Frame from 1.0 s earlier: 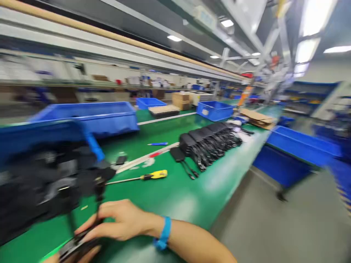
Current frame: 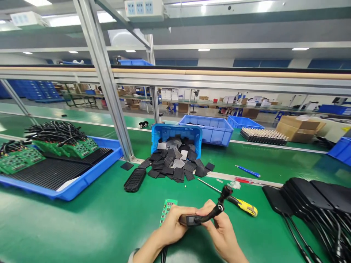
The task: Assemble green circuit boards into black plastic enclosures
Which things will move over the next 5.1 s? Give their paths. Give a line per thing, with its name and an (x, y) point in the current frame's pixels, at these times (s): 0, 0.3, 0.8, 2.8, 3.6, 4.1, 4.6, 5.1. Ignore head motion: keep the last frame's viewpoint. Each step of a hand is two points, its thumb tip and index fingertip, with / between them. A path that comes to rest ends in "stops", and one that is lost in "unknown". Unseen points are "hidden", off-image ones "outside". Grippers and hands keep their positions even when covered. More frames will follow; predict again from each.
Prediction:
yellow and black screwdriver: (231, 199) (231, 199) (231, 199) hidden hidden hidden (242, 219) (197, 220)
green circuit board with cables: (168, 209) (168, 209) hidden (171, 214) (77, 169) (47, 178) stops
black enclosure with circuit board and cables: (191, 219) (195, 217) (191, 216) (272, 198) stops
black plastic enclosure cover: (190, 223) (194, 220) (191, 214) (272, 196) stops
black enclosure with circuit board and cables: hidden hidden hidden (121, 198) (121, 198) (121, 198) (145, 217) (165, 230)
left hand: (198, 223)/(203, 219) (199, 226)/(203, 221) (186, 208)/(196, 201) (170, 257)/(169, 226) (64, 170)/(70, 165) (83, 182)/(79, 180) (144, 231)/(146, 215) (167, 250)/(168, 230)
right hand: (203, 219)/(200, 219) (196, 225)/(197, 213) (204, 213)/(198, 205) unknown

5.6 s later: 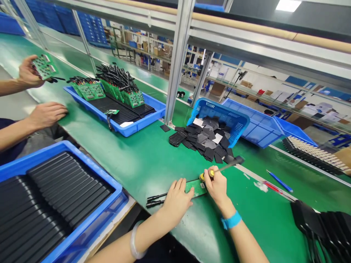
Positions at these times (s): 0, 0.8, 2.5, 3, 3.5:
yellow and black screwdriver: (214, 172) (240, 206) (266, 194) stops
black enclosure with circuit board and cables: (196, 188) (189, 192) (227, 183) stops
black plastic enclosure cover: (177, 138) (177, 138) (178, 134) (192, 186) (192, 186)
black square pad: hidden hidden hidden (182, 138) (192, 165)
left hand: (190, 203)/(192, 188) (162, 191)/(162, 175) (179, 140)/(175, 128) (185, 142)/(179, 140) (188, 169)/(196, 159)
right hand: (210, 168)/(210, 173) (216, 195)/(217, 192) (232, 187)/(227, 181) unknown

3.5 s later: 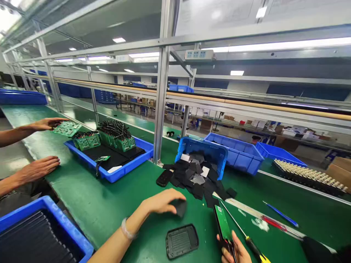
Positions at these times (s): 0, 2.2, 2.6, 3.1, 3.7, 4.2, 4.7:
black enclosure with circuit board and cables: (223, 226) (205, 227) (206, 232) (207, 222) (208, 239) (204, 246) (205, 243)
black plastic enclosure cover: (182, 240) (199, 222) (200, 225) (207, 224) (208, 242) (204, 248) (205, 246)
left hand: (175, 213)/(184, 199) (199, 232)/(201, 202) (200, 236)/(202, 203) (205, 219)/(204, 219) (210, 260)/(209, 251) (210, 252)/(217, 254) (206, 248)/(216, 245)

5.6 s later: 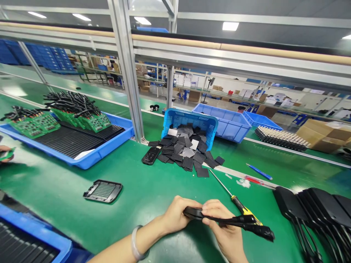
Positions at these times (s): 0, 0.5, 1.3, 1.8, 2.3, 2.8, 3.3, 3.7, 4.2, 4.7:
left hand: (195, 215)/(205, 214) (203, 218)/(206, 216) (199, 218)/(208, 217) (199, 214)/(207, 216) (206, 220)/(209, 217) (197, 219)/(205, 221) (198, 220)/(206, 219) (194, 218)/(207, 217) (202, 220)/(206, 221) (204, 223)/(209, 222)
right hand: (204, 218)/(203, 212) (207, 221)/(199, 208) (208, 218)/(207, 217) (205, 224)/(199, 211) (212, 219)/(210, 213) (206, 223)/(203, 214) (205, 222)/(205, 210) (207, 220)/(206, 218) (204, 229)/(202, 211) (208, 224)/(203, 215)

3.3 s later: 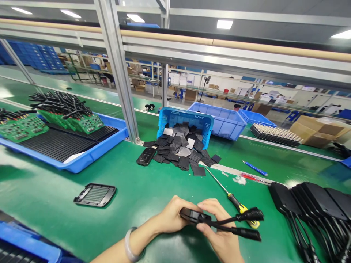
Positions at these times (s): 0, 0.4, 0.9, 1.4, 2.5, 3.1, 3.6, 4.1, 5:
black enclosure with circuit board and cables: (195, 216) (191, 214) (196, 216) (193, 217) (195, 213) (195, 214) (285, 193) hidden hidden
black plastic enclosure cover: (194, 219) (190, 217) (195, 219) (193, 220) (195, 216) (195, 212) (285, 191) hidden hidden
black plastic enclosure cover: (95, 195) (95, 195) (95, 195) (95, 195) (95, 195) (95, 195) (109, 197) (122, 200) (133, 213)
left hand: (194, 220)/(202, 219) (190, 218)/(203, 216) (198, 220)/(203, 220) (200, 223)/(206, 221) (203, 221)/(207, 215) (189, 200)/(196, 194) unknown
right hand: (200, 223)/(200, 210) (202, 220)/(202, 218) (200, 230)/(197, 211) (203, 224)/(199, 215) (200, 224)/(199, 210) (191, 229)/(193, 207) (283, 195)/(287, 187) (223, 181)/(223, 174) (156, 189)/(159, 177)

